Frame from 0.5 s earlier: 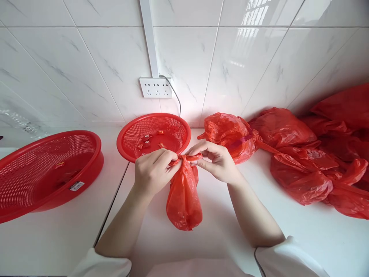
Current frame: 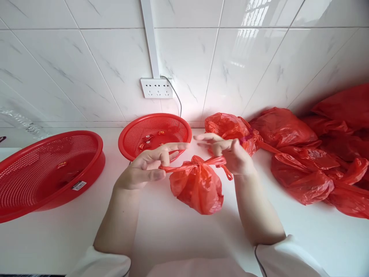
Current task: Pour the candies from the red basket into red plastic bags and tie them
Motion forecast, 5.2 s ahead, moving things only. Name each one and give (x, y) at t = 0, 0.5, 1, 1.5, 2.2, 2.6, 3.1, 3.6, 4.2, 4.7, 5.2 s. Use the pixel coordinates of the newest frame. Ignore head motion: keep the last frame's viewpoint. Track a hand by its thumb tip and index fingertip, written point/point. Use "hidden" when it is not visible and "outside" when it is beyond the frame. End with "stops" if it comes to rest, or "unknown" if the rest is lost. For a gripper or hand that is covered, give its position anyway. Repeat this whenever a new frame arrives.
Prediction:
red plastic bag: (197, 185) (208, 165) (199, 181) (272, 164) (317, 152) stops
red plastic bag: hidden hidden hidden hidden (223, 125) (218, 123) (190, 144) (184, 152) (192, 157) (188, 176) (189, 172)
left hand: (170, 173)/(159, 175) (161, 160)/(156, 167) (165, 154)/(165, 151) (160, 151)/(160, 144) (165, 157)/(166, 151) (165, 158)/(167, 152) (184, 146)/(185, 135) (165, 136)/(168, 137) (170, 151)/(167, 164) (210, 234)/(211, 240) (189, 173)/(186, 170)
right hand: (234, 138)/(225, 164) (258, 125)/(257, 145) (192, 191)/(188, 165) (284, 154)/(274, 146) (241, 129)/(234, 126) (233, 119)/(229, 123) (212, 143)/(213, 151) (233, 137)/(229, 138) (200, 170)/(197, 172) (200, 180)/(200, 184) (204, 197)/(192, 182)

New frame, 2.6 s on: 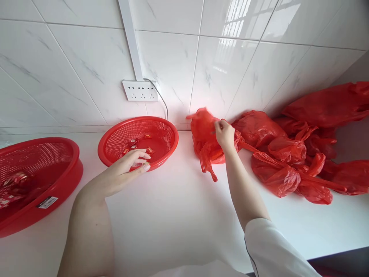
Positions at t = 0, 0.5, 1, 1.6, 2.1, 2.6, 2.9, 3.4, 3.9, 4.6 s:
red plastic bag: (203, 127) (174, 150) (168, 160) (176, 164) (174, 182) (175, 178) (187, 182) (183, 185) (176, 196) (174, 204)
left hand: (149, 166)/(151, 159) (168, 153)/(169, 141) (148, 143)/(152, 144) (152, 160)/(151, 172) (197, 243)/(198, 249) (176, 179)/(173, 175) (171, 175)/(161, 186) (135, 178)/(130, 184) (168, 195)/(166, 187) (153, 222)/(173, 194)
right hand: (216, 123)/(213, 127) (195, 148)/(197, 156) (215, 142)/(212, 142) (186, 176)/(184, 178) (188, 186)/(187, 189) (193, 202)/(180, 188) (209, 182)/(208, 184) (199, 191)/(199, 173) unknown

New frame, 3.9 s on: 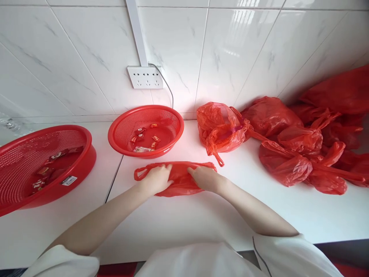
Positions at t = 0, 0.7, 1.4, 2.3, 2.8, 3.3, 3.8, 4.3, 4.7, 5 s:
red plastic basket: (146, 132) (146, 132) (147, 130) (182, 123) (162, 119) (159, 120) (164, 120) (157, 119) (166, 121) (163, 119)
red plastic bag: (180, 178) (178, 186) (173, 179) stops
long pink candy packet: (143, 149) (143, 149) (143, 149) (173, 160) (182, 148) (176, 171) stops
small red and gold candy: hidden hidden hidden hidden hidden hidden (182, 153) (178, 163) (176, 175) (176, 175)
small red and gold candy: hidden hidden hidden hidden hidden (164, 153) (164, 153) (164, 153) (168, 156) (170, 162)
left hand: (172, 179)/(170, 171) (158, 201)/(177, 177) (153, 154)/(156, 151) (172, 172)/(174, 171) (164, 165)/(168, 160) (163, 165)/(167, 157) (164, 166)/(168, 157) (162, 164)/(167, 158) (167, 167)/(170, 162) (163, 167)/(166, 162)

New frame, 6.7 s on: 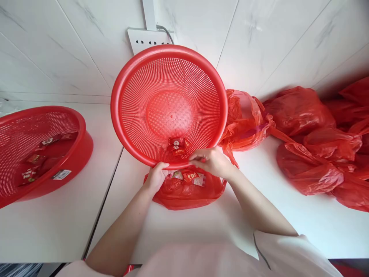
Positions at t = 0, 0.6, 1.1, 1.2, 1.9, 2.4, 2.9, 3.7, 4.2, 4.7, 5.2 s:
red plastic basket: (170, 108) (161, 107) (166, 106) (165, 105) (168, 108) (168, 106) (178, 106) (169, 103) (191, 106) (189, 105) (181, 102)
small red and gold candy: hidden (180, 183) (176, 176) (178, 170) (227, 178) (186, 175) hidden hidden hidden hidden hidden
small red and gold candy: (179, 152) (179, 152) (179, 152) (179, 152) (179, 152) (179, 152) (183, 158) (187, 170) (192, 178) stops
red candy with white emblem: hidden hidden hidden hidden hidden hidden hidden (175, 146) (183, 151) (187, 157) (188, 152)
left hand: (169, 163)/(173, 162) (166, 161)/(171, 157) (168, 162)/(172, 157) (168, 162)/(171, 159) (170, 162)/(173, 163) (170, 163)/(173, 161) (172, 165)/(176, 163) (171, 163)/(175, 156) (175, 168)/(177, 164) (176, 168)/(179, 161) (172, 165)/(176, 160)
right hand: (193, 162)/(188, 163) (197, 163)/(192, 165) (182, 180)/(174, 183) (182, 174)/(174, 171) (228, 182)/(229, 177) (195, 176)/(184, 172) (187, 165)/(179, 161) (195, 168)/(188, 169) (188, 163)/(181, 153) (187, 163)/(181, 155) (192, 151)/(188, 145)

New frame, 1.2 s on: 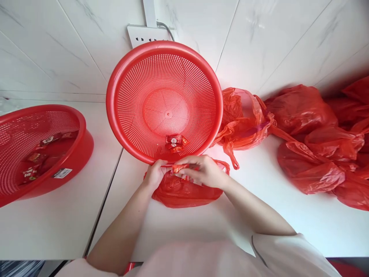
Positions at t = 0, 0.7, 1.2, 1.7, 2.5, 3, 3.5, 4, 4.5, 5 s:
red plastic basket: (165, 104) (167, 107) (167, 105) (178, 104) (168, 101) (191, 104) (189, 103) (181, 101) (186, 102) (190, 104)
small red and gold candy: (178, 168) (228, 177) (186, 174) hidden hidden hidden hidden hidden hidden hidden
small red and gold candy: (176, 149) (176, 149) (176, 149) (183, 157) (187, 169) (192, 177) (192, 177) (192, 177) hidden hidden
red candy with white emblem: hidden hidden hidden hidden (175, 145) (183, 150) (187, 156) (188, 151) (187, 189) (187, 189)
red candy with white emblem: hidden hidden hidden hidden (182, 143) (182, 143) (182, 143) (182, 143) (183, 144) (182, 157)
left hand: (168, 161)/(171, 158) (170, 161)/(173, 162) (170, 162)/(173, 160) (172, 164)/(176, 162) (171, 162)/(175, 155) (175, 166)/(177, 162) (176, 167)/(179, 160) (172, 164)/(176, 158) unknown
right hand: (182, 172)/(174, 169) (228, 181)/(229, 176) (195, 174)/(183, 171) (187, 164)/(179, 159) (195, 167)/(187, 168) (188, 162)/(181, 152) (187, 162)/(181, 154) (192, 149)/(188, 144) (190, 155)/(184, 144) (188, 154)/(181, 155)

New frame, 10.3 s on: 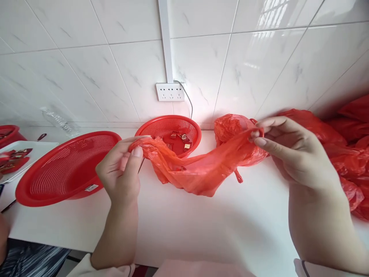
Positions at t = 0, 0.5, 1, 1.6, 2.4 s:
red plastic bag: (195, 169) (207, 163) (192, 162) (187, 176) (185, 175)
left hand: (141, 147)/(144, 142) (160, 142)/(159, 144) (193, 161)/(195, 136) (188, 148)/(200, 160) (183, 157)/(189, 164)
right hand: (256, 138)/(258, 128) (256, 126)/(261, 121) (217, 153)/(214, 147) (204, 158)/(206, 151) (196, 150)/(189, 136)

